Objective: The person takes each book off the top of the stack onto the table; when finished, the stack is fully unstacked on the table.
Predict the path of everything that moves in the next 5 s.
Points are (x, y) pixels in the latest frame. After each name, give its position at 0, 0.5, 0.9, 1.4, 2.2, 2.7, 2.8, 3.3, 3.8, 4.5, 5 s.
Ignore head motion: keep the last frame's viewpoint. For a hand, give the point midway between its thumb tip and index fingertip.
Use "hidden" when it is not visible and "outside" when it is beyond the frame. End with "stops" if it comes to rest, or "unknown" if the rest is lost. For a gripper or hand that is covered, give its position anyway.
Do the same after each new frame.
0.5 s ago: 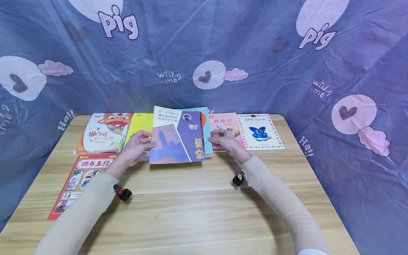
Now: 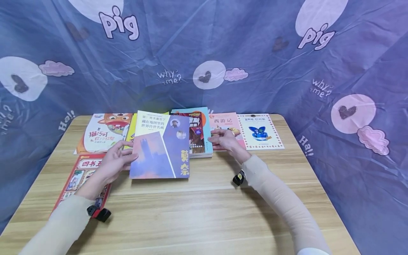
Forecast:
purple Monet art book: (161, 145) (141, 167) (136, 183) (138, 188) (140, 196) stops
left hand: (138, 151) (115, 173) (109, 191) unknown

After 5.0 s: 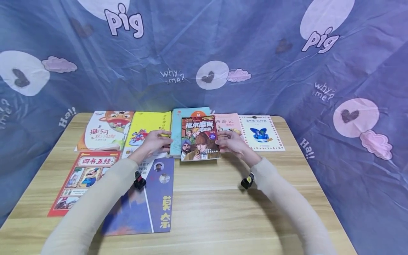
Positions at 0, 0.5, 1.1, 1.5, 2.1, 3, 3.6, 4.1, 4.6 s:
Sherlock Holmes illustrated book: (200, 138) (209, 151) (213, 188) (205, 194) (195, 192) stops
light blue book with orange oval: (179, 126) (179, 126) (179, 126) (179, 126) (179, 126) (179, 126) (179, 126) (179, 126) (192, 130)
right hand: (220, 139) (230, 152) (234, 187) (226, 197) (216, 196) (226, 173) (221, 139) (214, 133) (214, 134)

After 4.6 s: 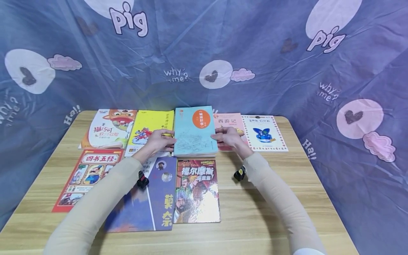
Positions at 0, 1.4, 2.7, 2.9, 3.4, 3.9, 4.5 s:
light blue book with orange oval: (196, 130) (218, 136) (248, 184) (246, 183) stops
right hand: (217, 134) (241, 138) (273, 188) (271, 187) (268, 188) (257, 161) (227, 140)

